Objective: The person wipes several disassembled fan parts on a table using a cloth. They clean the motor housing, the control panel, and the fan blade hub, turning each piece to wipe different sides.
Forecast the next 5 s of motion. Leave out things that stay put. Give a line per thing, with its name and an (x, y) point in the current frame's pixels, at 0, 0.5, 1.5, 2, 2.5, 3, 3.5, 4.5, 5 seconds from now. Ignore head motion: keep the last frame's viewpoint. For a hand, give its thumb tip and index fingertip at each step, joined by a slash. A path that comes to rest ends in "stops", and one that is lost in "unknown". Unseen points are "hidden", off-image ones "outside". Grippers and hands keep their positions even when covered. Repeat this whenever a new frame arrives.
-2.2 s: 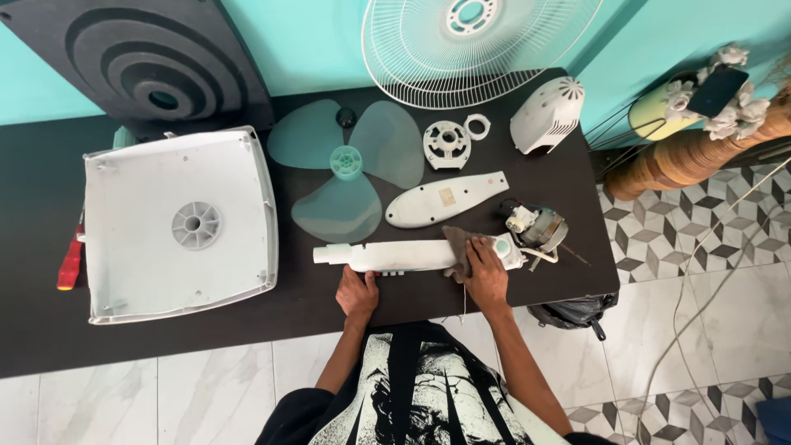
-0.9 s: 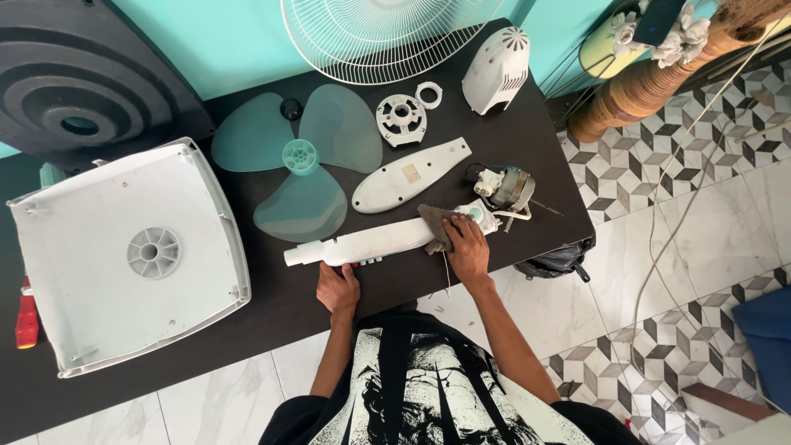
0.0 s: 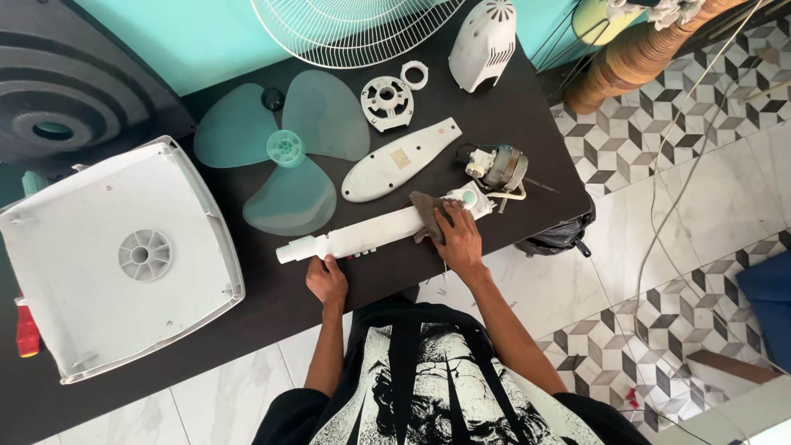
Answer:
grey-brown cleaning cloth: (426, 214) (440, 206) (420, 211) (426, 209) (392, 224) (378, 223) (375, 218) (327, 236) (325, 236)
left hand: (330, 253)/(328, 267) (332, 252)/(331, 264) (334, 251)/(330, 263) (337, 253)/(331, 256) (335, 254)/(333, 249) (334, 253)/(331, 247) (310, 251)/(312, 249) (303, 252)/(303, 246) (299, 250)/(303, 246)
right hand: (436, 235)/(436, 209) (444, 226)/(450, 197) (432, 233)/(426, 207) (433, 228)/(434, 200) (385, 230)/(391, 210) (372, 222)/(378, 211) (362, 240)/(366, 217) (313, 269)/(313, 240) (324, 266)/(309, 245)

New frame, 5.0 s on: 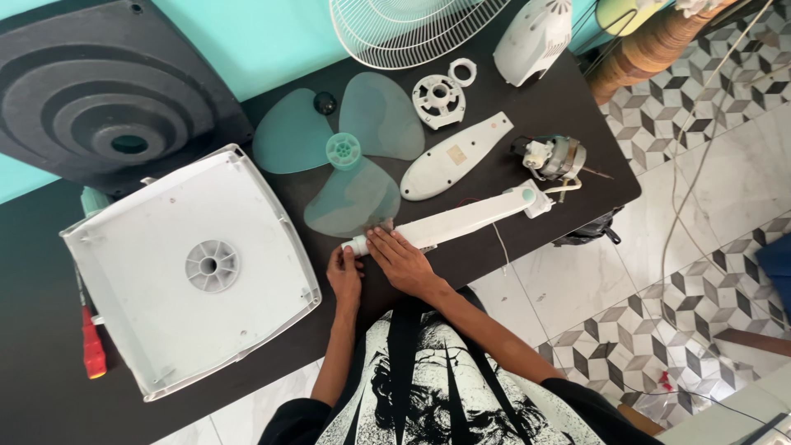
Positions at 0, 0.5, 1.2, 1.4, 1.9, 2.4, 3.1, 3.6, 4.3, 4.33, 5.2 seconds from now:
grey-brown cleaning cloth: (383, 230) (410, 217) (503, 200) (496, 203) (528, 185) (540, 196) (505, 190) (509, 188) (514, 171) (514, 171) (534, 100)
white fan neck column with buttons: (442, 225) (446, 221) (457, 221) (458, 220) (465, 218) (467, 220) (459, 219) (469, 208) stops
white tapered cover panel with sticker: (455, 157) (455, 157) (455, 157) (455, 157) (455, 157) (455, 157) (455, 157) (455, 157) (448, 157) (448, 157) (472, 141)
left hand: (349, 247)/(351, 244) (348, 246)/(349, 244) (351, 246)/(353, 246) (352, 247)/(357, 248) (354, 248)/(357, 249) (356, 246)/(355, 246) (347, 244)/(338, 250) (417, 168)/(409, 158) (438, 200)/(428, 152) (437, 200)/(428, 152) (455, 186)/(449, 137)
right hand: (383, 260)/(369, 239) (423, 244)/(415, 218) (513, 214)/(512, 194) (503, 224)/(497, 205) (536, 203)/(530, 184) (545, 216)/(544, 194) (512, 212)/(503, 195) (527, 193)/(519, 180) (533, 169)/(524, 157) (533, 168)/(524, 155) (548, 118)/(544, 99)

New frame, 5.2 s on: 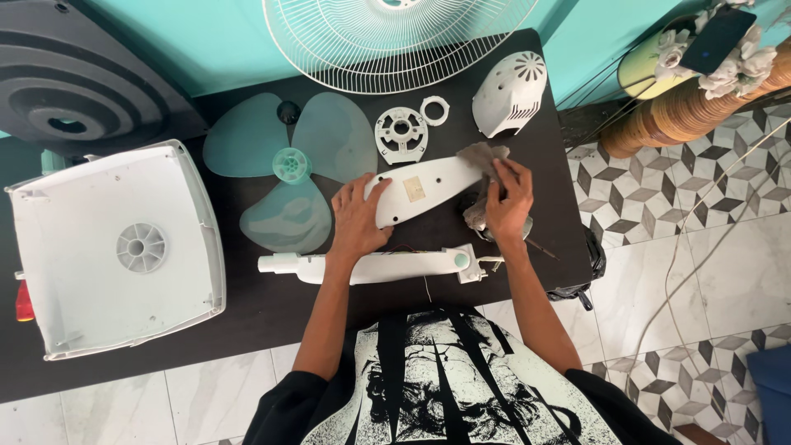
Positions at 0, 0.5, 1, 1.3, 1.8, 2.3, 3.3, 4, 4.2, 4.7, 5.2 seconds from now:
grey-brown cleaning cloth: (484, 159) (454, 167) (474, 158) (431, 182) (435, 178) (427, 173) (426, 206) (439, 211) (431, 229) (419, 214) (415, 212)
white tapered cover panel with sticker: (417, 188) (425, 176) (430, 175) (426, 162) (428, 160) (412, 171) (414, 171) (424, 158) (415, 156) (396, 154) (390, 157)
left hand: (388, 230)/(387, 182) (410, 224)/(399, 178) (418, 227)/(405, 184) (414, 218)/(397, 177) (423, 223)/(385, 174) (387, 194)/(377, 180) (390, 197)/(388, 191) (401, 190)/(398, 179) (394, 187)/(388, 175) (378, 190)/(372, 177) (374, 196)/(369, 184)
right hand: (496, 181)/(495, 161) (450, 201)/(451, 180) (474, 184)/(479, 167) (434, 205)/(436, 193) (439, 197)/(442, 171) (438, 196)/(438, 175) (430, 227)/(434, 219) (444, 233)/(446, 227) (431, 253)/(433, 250) (427, 236)/(419, 217) (421, 232)/(415, 218)

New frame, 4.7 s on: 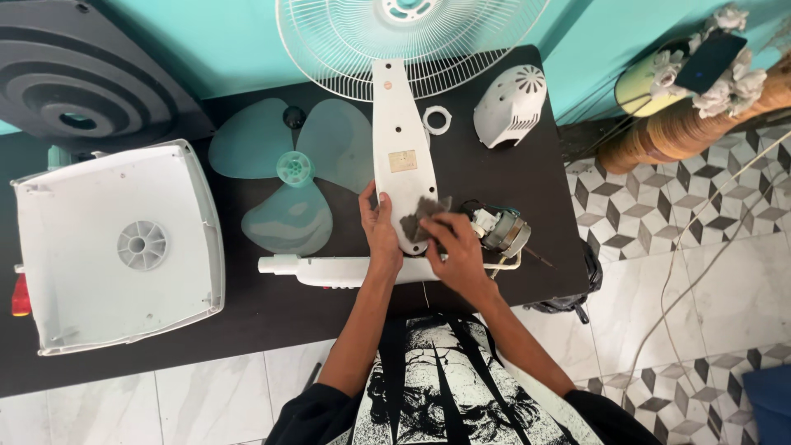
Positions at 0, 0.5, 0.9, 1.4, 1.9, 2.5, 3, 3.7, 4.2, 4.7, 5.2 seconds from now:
grey-brown cleaning cloth: (424, 218) (420, 216) (415, 229) (426, 188) (427, 199) (455, 156) (437, 155) (460, 113) (477, 105) (485, 115) (465, 163)
white tapered cover panel with sticker: (402, 158) (396, 161) (394, 159) (420, 167) (429, 171) (456, 182) (446, 185) (461, 198) (466, 198) (470, 201) (455, 194)
left hand: (384, 193)/(377, 181) (379, 199)/(375, 187) (377, 195)/(373, 182) (400, 204)/(397, 190) (406, 206)/(403, 192) (432, 216)/(427, 199) (432, 217)/(422, 199) (439, 223)/(429, 207) (443, 224)/(434, 207) (445, 225)/(436, 208) (434, 218)/(430, 202)
right hand: (431, 240)/(424, 221) (425, 236)/(420, 222) (421, 249)/(412, 236) (436, 205)/(427, 192) (429, 221)/(420, 209) (461, 180)/(453, 163) (446, 177)/(433, 159) (472, 126)/(458, 115) (483, 122)/(474, 105) (494, 137)/(486, 117) (473, 187)/(467, 168)

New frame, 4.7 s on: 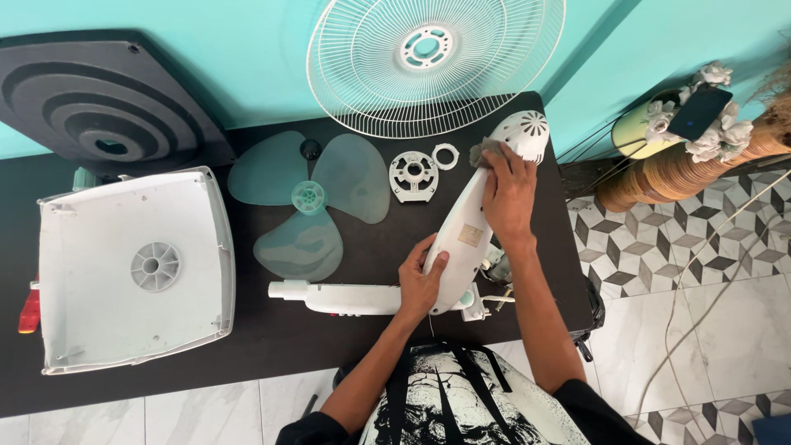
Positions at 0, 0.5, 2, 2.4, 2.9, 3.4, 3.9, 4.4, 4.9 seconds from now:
grey-brown cleaning cloth: (486, 152) (466, 195) (437, 240) (444, 240) (437, 255) (460, 252) (462, 248) (462, 232) (437, 274)
white tapered cover panel with sticker: (470, 231) (455, 224) (429, 210) (435, 220) (430, 211) (449, 210) (453, 191) (448, 198) (435, 202)
left hand: (446, 253)/(437, 237) (435, 246)/(432, 231) (401, 233)/(408, 229) (406, 241)/(415, 240) (400, 234)/(408, 232) (418, 232)/(426, 234) (424, 217)/(433, 220) (419, 221)/(427, 225) (406, 227)/(415, 229)
right hand: (494, 172)/(487, 154) (473, 219)/(467, 201) (443, 263)/(439, 247) (448, 262)/(444, 246) (439, 275)/(437, 260) (459, 273)/(459, 255) (464, 269)/(463, 253) (465, 253)/(465, 237) (434, 297)/(432, 281)

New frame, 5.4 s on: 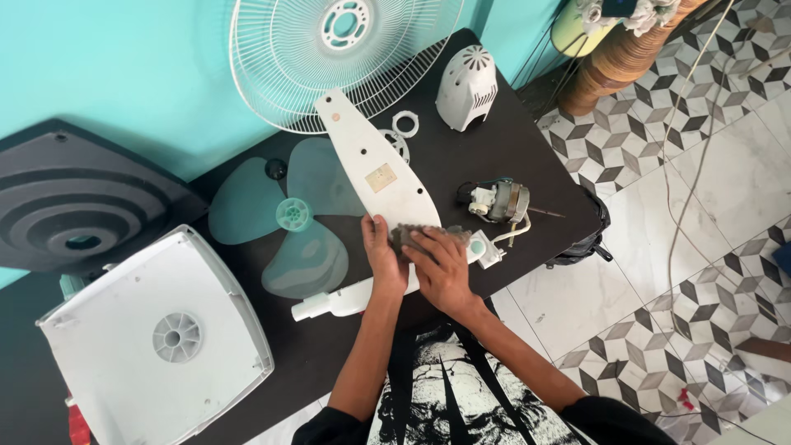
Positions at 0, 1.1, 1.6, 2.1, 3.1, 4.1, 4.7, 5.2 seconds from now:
grey-brown cleaning cloth: (414, 237) (416, 228) (420, 195) (406, 127) (360, 140) (384, 222) (384, 235) (379, 235)
white tapered cover panel with sticker: (379, 177) (408, 193) (406, 198) (408, 209) (391, 211) (366, 190) (323, 187) (335, 188)
left hand: (374, 217)/(382, 210) (393, 228)/(397, 226) (386, 229)/(395, 229) (397, 239)/(392, 241) (389, 249)/(377, 241) (370, 249)/(369, 224) (340, 237)/(337, 219) (357, 246)/(351, 220)
right hand: (420, 258)/(405, 247) (431, 246)/(419, 231) (430, 217)/(420, 201) (423, 144)/(410, 127) (382, 161)/(362, 150) (377, 254)/(362, 248) (386, 267)/(366, 265) (375, 267)/(353, 262)

